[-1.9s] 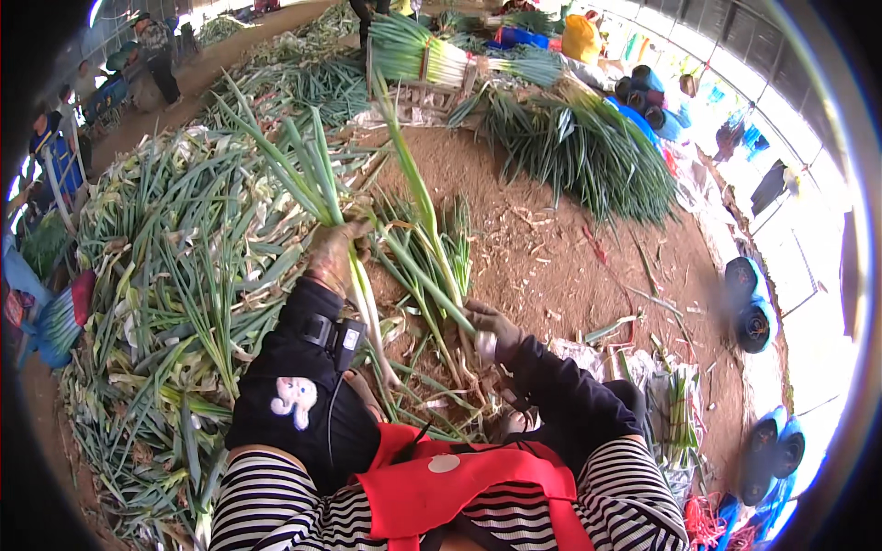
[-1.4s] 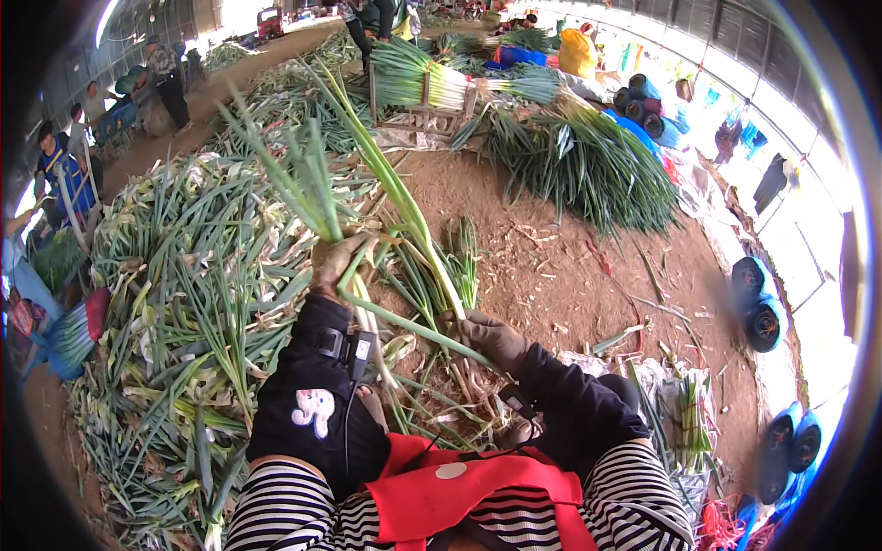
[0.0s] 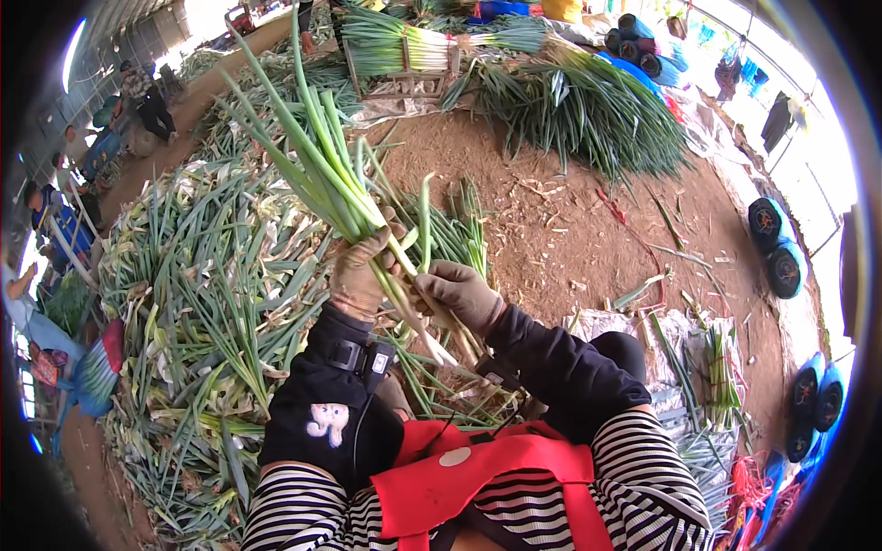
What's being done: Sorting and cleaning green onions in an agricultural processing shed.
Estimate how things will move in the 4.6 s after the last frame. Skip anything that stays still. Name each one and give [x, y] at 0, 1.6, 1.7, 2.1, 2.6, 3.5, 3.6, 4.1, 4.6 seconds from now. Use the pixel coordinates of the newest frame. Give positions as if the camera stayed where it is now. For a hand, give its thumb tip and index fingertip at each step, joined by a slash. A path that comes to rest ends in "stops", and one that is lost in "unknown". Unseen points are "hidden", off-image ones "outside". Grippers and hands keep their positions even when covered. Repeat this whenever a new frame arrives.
bunch of green onions: [361, 227] [309, 227] [305, 235] [321, 231] [376, 227] [306, 229] [306, 232] [362, 236] [366, 239]
long green onion: [369, 214] [333, 231] [327, 241] [344, 228] [389, 210] [323, 218] [323, 222] [383, 219] [391, 234]
left hand: [380, 229]/[387, 221] [335, 225]/[344, 227] [320, 232]/[328, 235] [335, 234]/[351, 231] [410, 231]/[408, 239] [327, 221]/[335, 212] [318, 227]/[329, 217] [391, 234]/[396, 226] [383, 232]/[396, 223]
right hand: [419, 279]/[412, 284] [468, 352]/[473, 346] [462, 348]/[469, 344] [415, 293]/[412, 287] [438, 285]/[436, 296] [526, 395]/[526, 389] [485, 353]/[494, 352] [416, 284]/[415, 277] [427, 328]/[415, 319]

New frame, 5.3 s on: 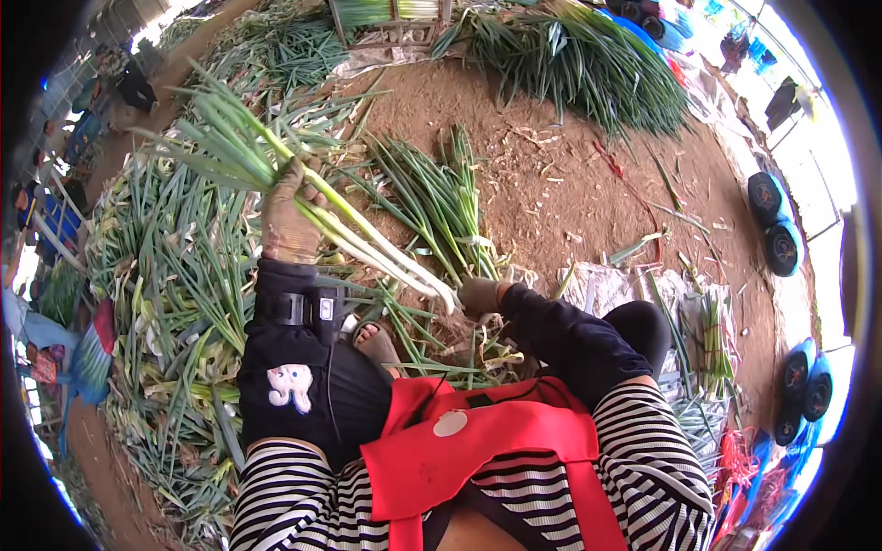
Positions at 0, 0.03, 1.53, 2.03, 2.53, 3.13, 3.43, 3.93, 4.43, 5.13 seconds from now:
bunch of green onions: [283, 183] [277, 186] [264, 191] [244, 200] [326, 207] [752, 257] [730, 365] [646, 426] [647, 423] [677, 410]
long green onion: [303, 171] [301, 174] [293, 187] [272, 188] hidden hidden hidden hidden hidden hidden
left hand: [293, 160]/[305, 156] [290, 160]/[302, 155] [273, 162]/[268, 164] [253, 170]/[249, 172] [290, 159]/[295, 163] [720, 227]/[688, 199] [564, 206]/[550, 201] [428, 201]/[425, 208] [414, 213]/[410, 218] [435, 238]/[432, 240]
right hand: [466, 311]/[467, 304] [472, 315]/[474, 309] [453, 272]/[457, 271] [459, 259]/[471, 245] [394, 317]/[376, 295] [652, 299]/[654, 270] [680, 360]/[680, 355] [591, 407]/[592, 409] [595, 403]/[595, 407] [667, 377]/[662, 376]

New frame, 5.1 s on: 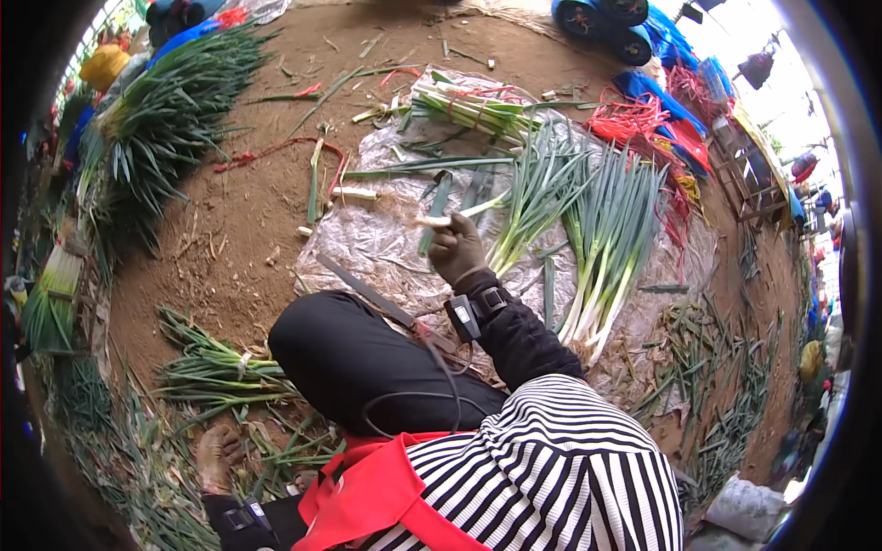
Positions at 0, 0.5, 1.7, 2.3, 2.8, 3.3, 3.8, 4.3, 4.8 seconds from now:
green onion with curved white stem: [485, 207] [144, 313] [137, 482] [141, 512] [144, 508] [142, 514] [144, 510] stops
left hand: [218, 428]/[222, 426] [150, 410]/[179, 381] [128, 486]/[133, 477] [131, 512]/[131, 500] [134, 508]/[133, 495] [133, 520]/[136, 511] [134, 512]/[134, 499] stops
right hand: [457, 213]/[452, 221] [187, 445]/[193, 436] [171, 442]/[194, 444] [190, 454]/[189, 448] [187, 443]/[201, 448] [176, 410]/[181, 421] [198, 457]/[196, 447] [204, 456]/[207, 449] [193, 434]/[200, 439]

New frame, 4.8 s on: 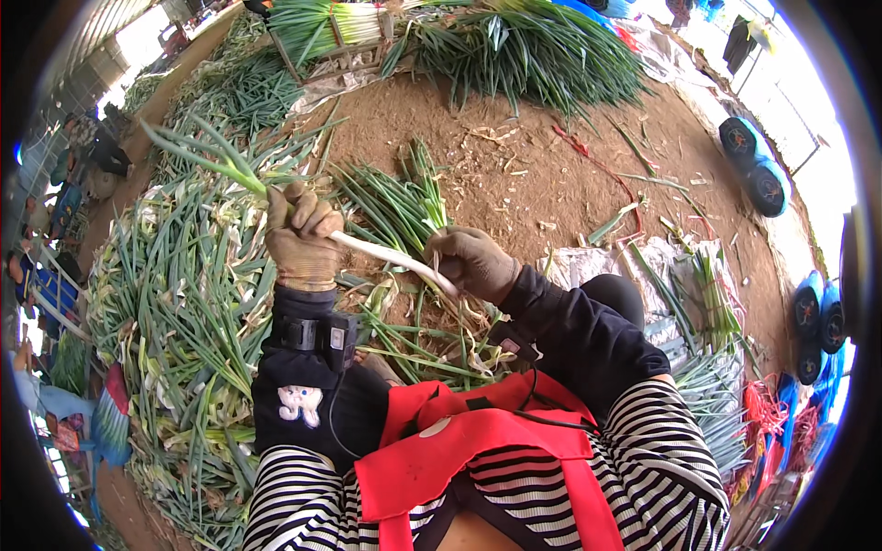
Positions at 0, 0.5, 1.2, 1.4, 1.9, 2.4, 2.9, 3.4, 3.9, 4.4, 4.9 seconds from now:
green onion with curved white stem: [287, 209] [301, 207] [280, 211] [269, 214] [231, 268] [215, 274] [217, 278] [281, 211] [297, 175] [256, 217] [270, 199]
thin green onion: hidden hidden hidden hidden hidden hidden [431, 233] [367, 244] [275, 262] [189, 419] [189, 419]
left hand: [268, 191]/[295, 184] [281, 188]/[310, 186] [259, 193]/[287, 187] [248, 198]/[271, 191] [225, 230]/[225, 214] [190, 245]/[218, 227] [196, 249]/[228, 238] [286, 195]/[317, 199] [299, 158]/[327, 165] [250, 201]/[283, 205] [273, 179]/[287, 181]
right hand: [438, 245]/[430, 252] [413, 259]/[406, 256] [423, 250]/[421, 254] [445, 252]/[439, 265] [487, 329]/[489, 325] [490, 311]/[496, 306] [453, 286]/[464, 282] [444, 290]/[447, 285] [341, 251]/[336, 248] [306, 382]/[280, 367] [432, 324]/[438, 314]

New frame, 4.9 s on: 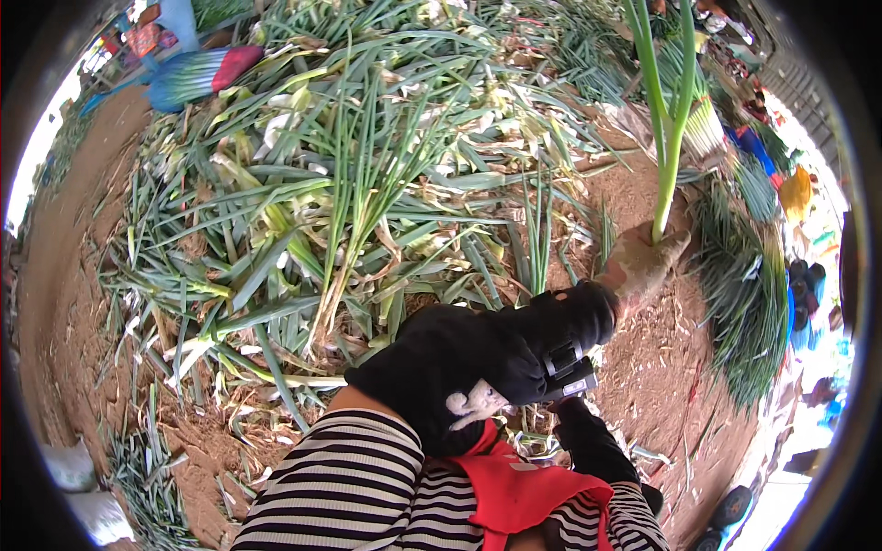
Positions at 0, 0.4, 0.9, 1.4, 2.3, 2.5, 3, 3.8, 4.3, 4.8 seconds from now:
green onion with curved white stem: [660, 227] [605, 198] [566, 161] [581, 180] [647, 251] [653, 262] [667, 269] [603, 192] [487, 116] [588, 168]
thick green onion: [539, 269] [539, 269] [539, 269] [638, 291] [736, 335] [738, 345] [735, 323] [630, 215] [508, 145] [670, 230]
left hand: [688, 235]/[683, 244] [651, 189]/[644, 179] [598, 147]/[601, 149] [615, 185]/[607, 180] [674, 266]/[663, 272] [676, 283]/[666, 284] [683, 273]/[681, 288] [637, 181]/[623, 197] [524, 94]/[515, 104] [618, 153]/[616, 161]
right hand: [519, 365]/[525, 363] [523, 417]/[529, 417] [530, 382]/[536, 378] [583, 330]/[570, 325] [647, 336]/[627, 319] [661, 323]/[644, 314] [675, 325]/[637, 309] [598, 359]/[599, 337] [536, 443]/[541, 415] [608, 357]/[613, 335]

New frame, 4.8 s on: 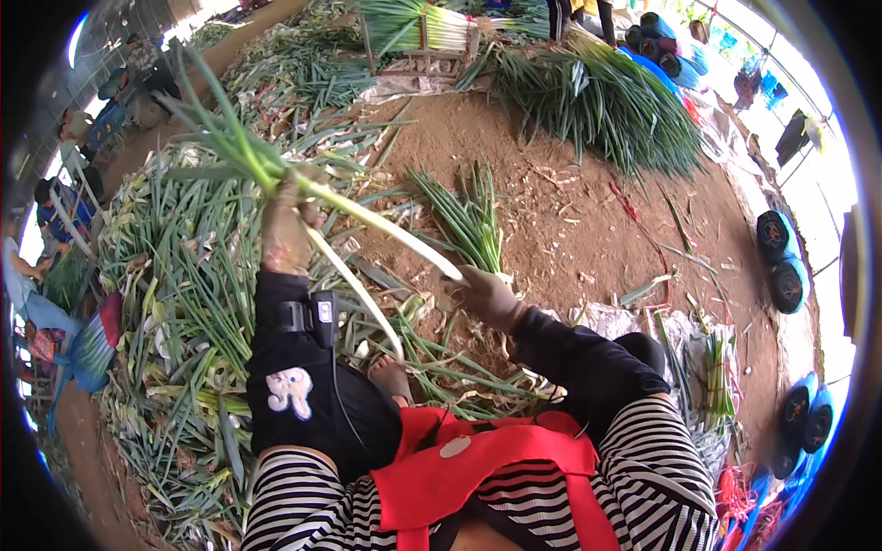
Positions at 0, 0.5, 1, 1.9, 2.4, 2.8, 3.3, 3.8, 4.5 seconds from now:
green onion with curved white stem: [287, 207] [297, 184] [339, 211] [313, 203] [280, 212] [284, 223] [300, 214] [360, 204] [390, 253]
thick green onion: [324, 196] [341, 185] [360, 209] [339, 198] [280, 203] [281, 214] [300, 212] [370, 198] [392, 258]
green onion: hidden hidden hidden hidden hidden [491, 263] [491, 275] [469, 188] [426, 250]
left hand: [290, 175]/[303, 176] [318, 181]/[314, 180] [315, 177]/[333, 170] [319, 171]/[324, 175] [288, 182]/[298, 169] [292, 189]/[310, 184] [319, 186]/[327, 186] [387, 181]/[383, 181] [399, 218]/[404, 228]
right hand: [453, 292]/[446, 271] [473, 292]/[459, 289] [476, 272]/[458, 293] [465, 269]/[451, 281] [512, 369]/[512, 357] [508, 337]/[524, 323] [495, 307]/[497, 311] [491, 235]/[489, 222] [468, 278]/[456, 256]

